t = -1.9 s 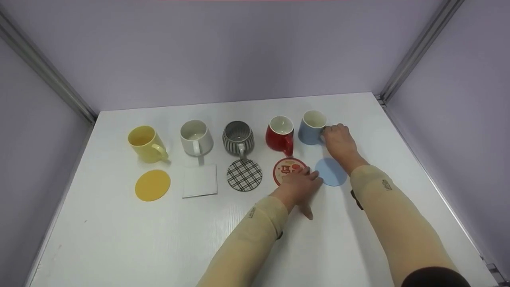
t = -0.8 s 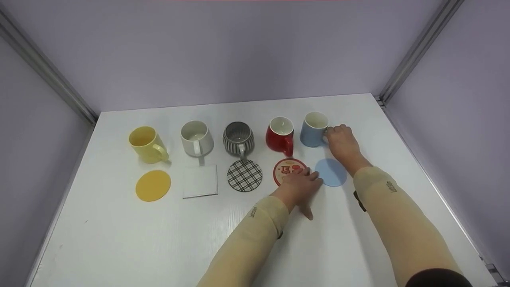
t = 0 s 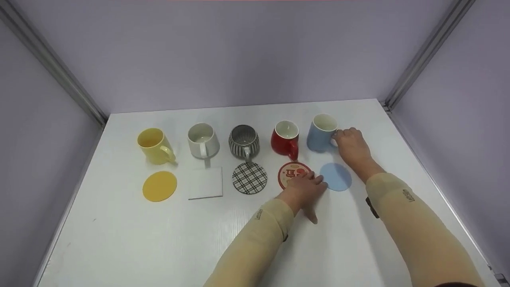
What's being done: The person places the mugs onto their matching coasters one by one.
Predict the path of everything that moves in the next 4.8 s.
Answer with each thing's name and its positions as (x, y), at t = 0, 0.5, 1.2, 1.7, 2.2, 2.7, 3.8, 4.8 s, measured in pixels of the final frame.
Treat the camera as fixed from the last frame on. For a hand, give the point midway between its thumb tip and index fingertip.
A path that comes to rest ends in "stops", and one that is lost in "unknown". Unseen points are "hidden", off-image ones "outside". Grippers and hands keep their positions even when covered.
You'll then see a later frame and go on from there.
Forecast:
light blue mug: (322, 133) (323, 134) (329, 135) (335, 146) (339, 159) (340, 159) (341, 165) (344, 167)
right hand: (336, 138) (338, 139) (344, 143) (351, 155) (352, 170) (352, 174) (353, 181) (354, 182)

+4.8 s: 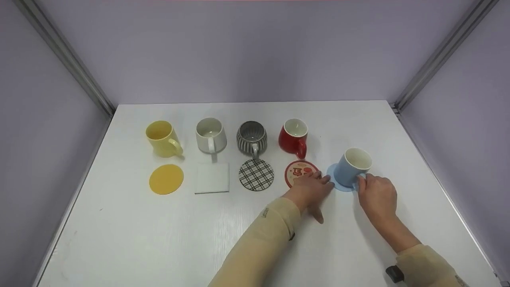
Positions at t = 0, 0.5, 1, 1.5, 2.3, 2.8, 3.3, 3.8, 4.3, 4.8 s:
left hand: (328, 203) (329, 203) (328, 203) (329, 202) (329, 202) (328, 203) (328, 202) (310, 202) (291, 210) (289, 209)
right hand: (362, 183) (360, 183) (359, 185) (357, 187) (356, 187) (357, 188) (356, 188) (364, 176) (348, 155) (328, 148)

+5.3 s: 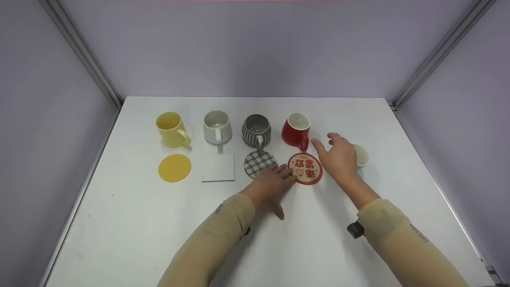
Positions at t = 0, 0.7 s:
right hand: (320, 138) (311, 131)

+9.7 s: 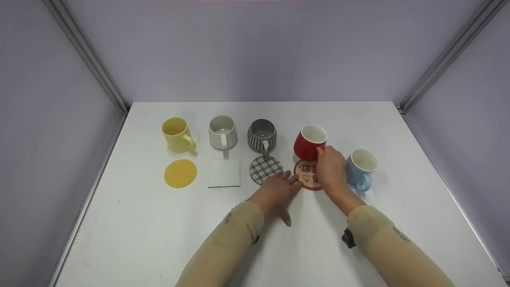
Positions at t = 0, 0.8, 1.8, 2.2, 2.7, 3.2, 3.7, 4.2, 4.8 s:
red mug: (310, 143) (314, 149) (314, 156) (314, 158) (314, 160) (315, 163) stops
right hand: (318, 150) (322, 157) (322, 165) (321, 166) (319, 168) (320, 171) (319, 174) stops

